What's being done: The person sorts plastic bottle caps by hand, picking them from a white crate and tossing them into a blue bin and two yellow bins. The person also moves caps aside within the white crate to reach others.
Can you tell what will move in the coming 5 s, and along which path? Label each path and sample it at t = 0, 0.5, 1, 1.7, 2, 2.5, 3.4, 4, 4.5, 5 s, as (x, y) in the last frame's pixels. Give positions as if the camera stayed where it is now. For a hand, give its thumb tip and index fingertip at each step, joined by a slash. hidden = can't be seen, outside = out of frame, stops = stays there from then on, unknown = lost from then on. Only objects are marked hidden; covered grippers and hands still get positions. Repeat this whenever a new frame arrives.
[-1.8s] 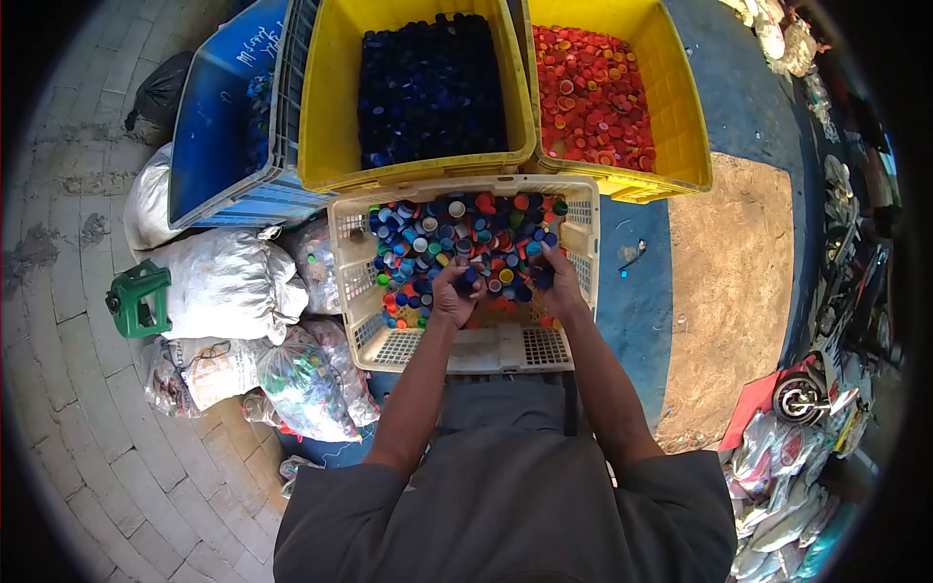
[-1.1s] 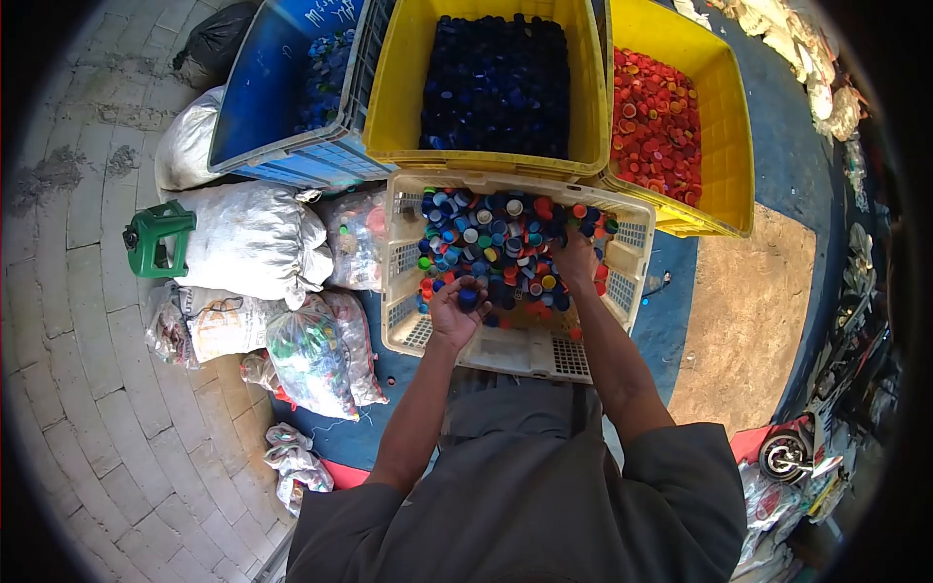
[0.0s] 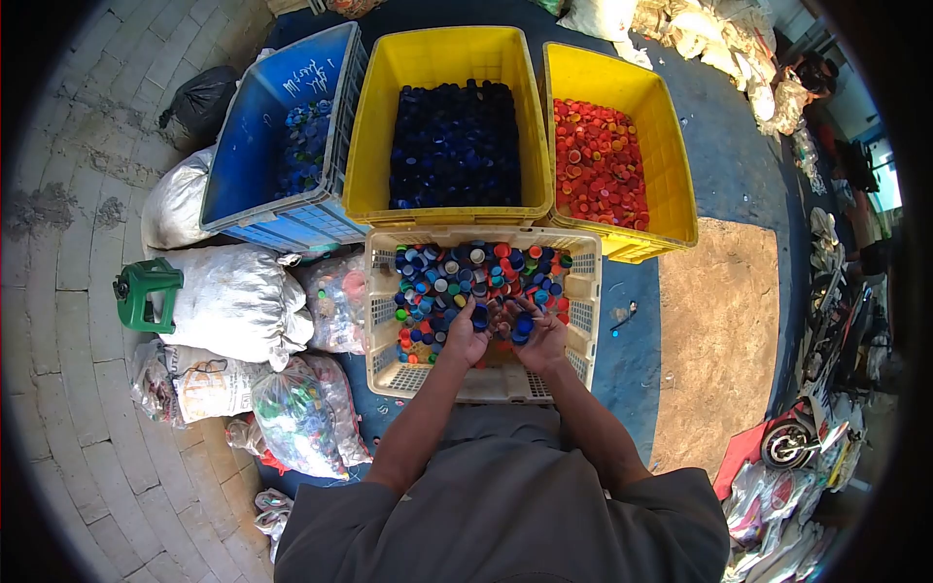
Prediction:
handful of dark blue bottle caps: (480, 318) (480, 282) hidden hidden hidden hidden hidden hidden hidden hidden
handful of dark blue bottle caps: (522, 326) (518, 291) hidden hidden hidden hidden hidden hidden hidden hidden
handful of dark blue bottle caps: hidden hidden hidden hidden hidden (472, 319) (457, 331) (471, 328) (523, 286) (527, 275)
handful of dark blue bottle caps: hidden hidden hidden hidden hidden (502, 322) (530, 278) (534, 315) (556, 357) (562, 364)
left hand: (469, 298)/(486, 299) (463, 263)/(485, 263) (404, 260)/(424, 258) (439, 340)/(449, 340) (436, 335)/(442, 334) (492, 323)/(483, 291) (469, 332)/(454, 322) (479, 313)/(474, 314) (530, 287)/(543, 273) (542, 281)/(544, 267)
right hand: (541, 319)/(522, 298) (536, 277)/(519, 267) (533, 256)/(535, 239) (491, 280)/(497, 262) (492, 276)/(499, 254) (500, 307)/(492, 298) (520, 276)/(525, 257) (536, 308)/(529, 298) (558, 350)/(550, 338) (563, 354)/(556, 342)

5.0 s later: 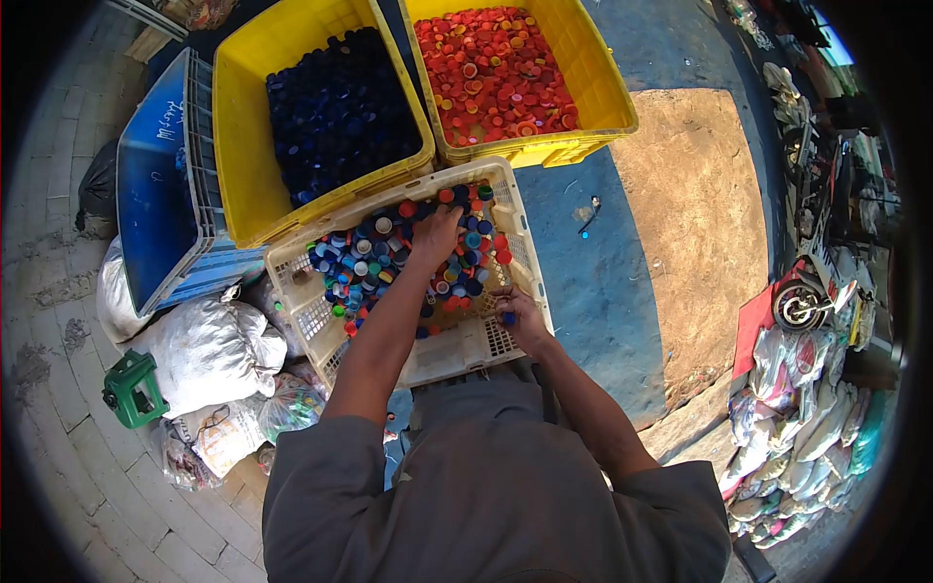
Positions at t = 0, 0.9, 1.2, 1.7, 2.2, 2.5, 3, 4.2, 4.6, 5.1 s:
handful of dark blue bottle caps: (440, 227) (397, 316) (401, 319) (437, 308) (459, 304) (453, 304) (406, 296) hidden hidden hidden
handful of dark blue bottle caps: (509, 316) (471, 225) (471, 229) (492, 301) (505, 327) (500, 314) (452, 295) hidden hidden hidden
left hand: (460, 227)/(458, 212) (376, 294)/(395, 300) (385, 290)/(398, 293) (459, 303)/(447, 292) (477, 304)/(470, 280) (459, 280)/(463, 280) (383, 280)/(404, 274) (426, 319)/(426, 319) (447, 323)/(437, 309) (449, 316)/(435, 303)
right hand: (505, 306)/(496, 293) (463, 230)/(475, 216) (459, 228)/(476, 219) (504, 287)/(490, 282) (512, 316)/(501, 310) (516, 299)/(500, 292) (462, 274)/(447, 275) (474, 300)/(480, 290) (463, 307)/(473, 298) (464, 314)/(472, 297)

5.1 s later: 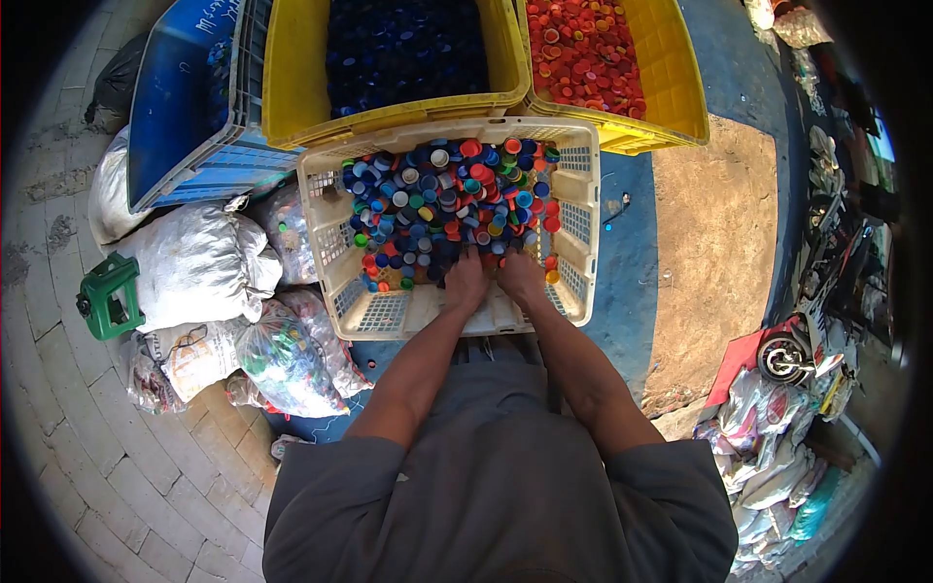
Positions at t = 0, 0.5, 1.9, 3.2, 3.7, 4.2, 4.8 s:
handful of red bottle caps: (469, 267) (480, 263) (444, 239) (430, 237) (472, 187) (471, 180) (480, 199)
handful of red bottle caps: (512, 264) (541, 248) (518, 231) (503, 223) (549, 242) (552, 239) (537, 221)
left hand: (485, 271)/(472, 253) (496, 263)/(471, 251) (438, 222)/(446, 219) (442, 216)/(435, 223) (487, 176)/(470, 165) (484, 172)/(476, 173) (471, 185)/(476, 178)
right hand: (501, 273)/(512, 257) (534, 241)/(533, 225) (527, 217)/(515, 217) (487, 204)/(492, 204) (560, 214)/(540, 221) (560, 214)/(540, 219) (557, 199)/(529, 190)

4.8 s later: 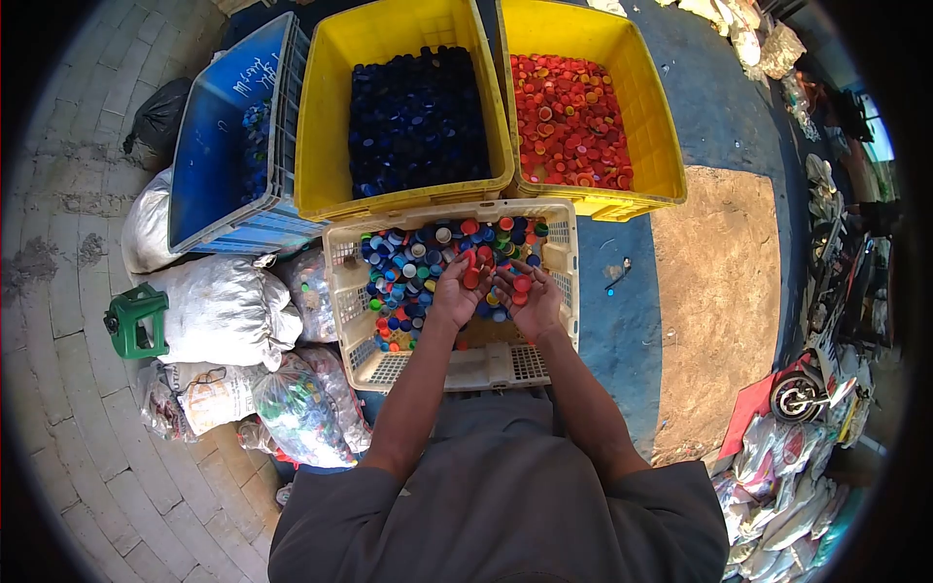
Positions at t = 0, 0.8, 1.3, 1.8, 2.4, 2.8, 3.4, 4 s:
handful of red bottle caps: hidden hidden hidden hidden (451, 298) (453, 299) (499, 308) (506, 321)
left hand: (466, 260)/(470, 253) (427, 193)/(451, 193) (413, 321)/(420, 323) (389, 337)/(395, 337) (393, 329)/(399, 329) (394, 330)/(397, 331) (452, 318)/(445, 304) (452, 301)/(448, 295)
right hand: (537, 270)/(514, 262) (585, 226)/(582, 206) (490, 288)/(496, 284) (448, 317)/(450, 311) (446, 307)/(459, 291) (443, 299)/(456, 294) (504, 306)/(494, 289) (505, 320)/(498, 304)

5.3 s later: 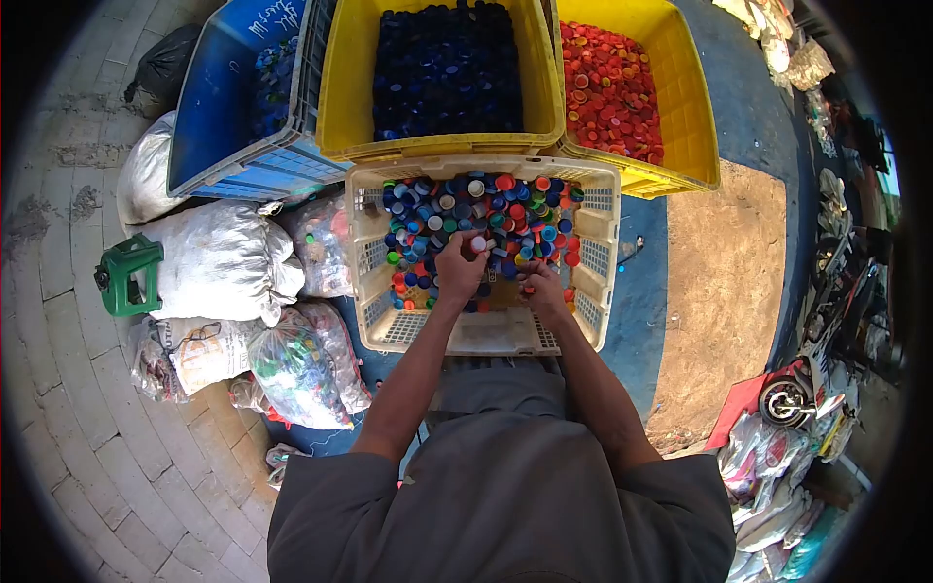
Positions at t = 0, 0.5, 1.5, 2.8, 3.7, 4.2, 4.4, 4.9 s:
handful of red bottle caps: (469, 251) (470, 246) (475, 241) (465, 276) (449, 277) (455, 270) (477, 252) (537, 224)
handful of red bottle caps: (531, 289) (497, 256) (496, 254) (543, 285) (522, 218) (522, 213) (541, 232) (577, 242)
left hand: (488, 252)/(479, 236) (474, 246)/(475, 227) (480, 255)/(480, 226) (485, 272)/(473, 253) (444, 266)/(452, 259) (446, 260)/(461, 249) (464, 239)/(479, 230) (525, 199)/(545, 204)
right hand: (526, 280)/(520, 267) (480, 238)/(475, 238) (497, 227)/(485, 232) (542, 281)/(535, 265) (517, 223)/(525, 207) (520, 215)/(523, 213) (550, 237)/(535, 219) (593, 241)/(584, 223)

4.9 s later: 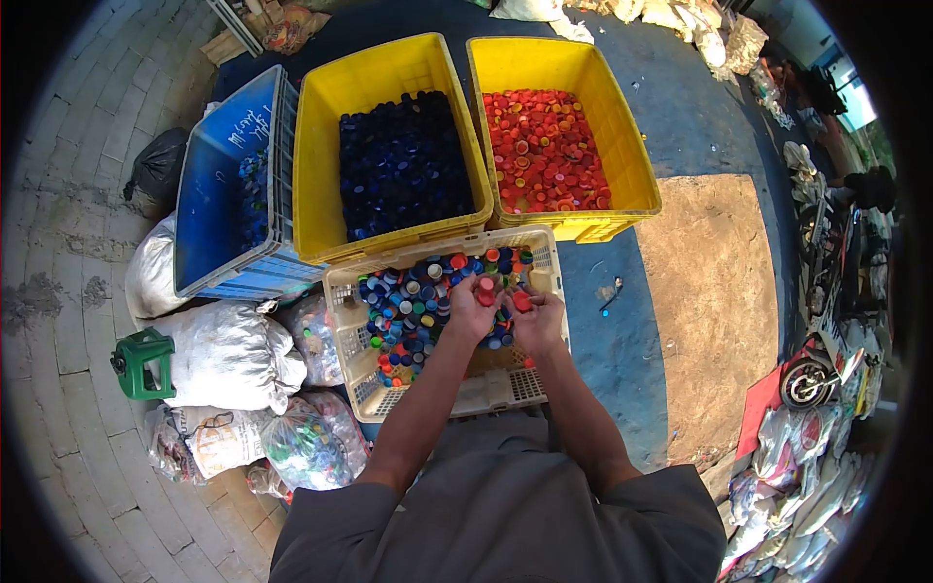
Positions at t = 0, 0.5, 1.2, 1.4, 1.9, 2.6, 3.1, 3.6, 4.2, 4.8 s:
light blue bottle caps: hidden hidden hidden hidden hidden (461, 324) (476, 340) (480, 340) (473, 330) (454, 299)
light blue bottle caps: hidden hidden hidden hidden hidden hidden hidden (445, 333) (416, 326) (400, 350)
left hand: (469, 273)/(488, 274) (417, 239)/(435, 244) (403, 362)/(410, 360) (396, 365)/(403, 364) (396, 366)/(401, 366) (447, 329)/(435, 315) (446, 319)/(442, 309) (452, 318)/(441, 308) (430, 334)/(410, 318) (407, 343)/(404, 342)
right hand: (533, 297)/(525, 282) (563, 246)/(566, 226) (455, 337)/(460, 329) (444, 329)/(451, 317) (449, 314)/(447, 307) (472, 321)/(469, 320) (489, 333)/(484, 328) (490, 334)/(481, 325) (473, 318)/(471, 319) (444, 301)/(441, 283)

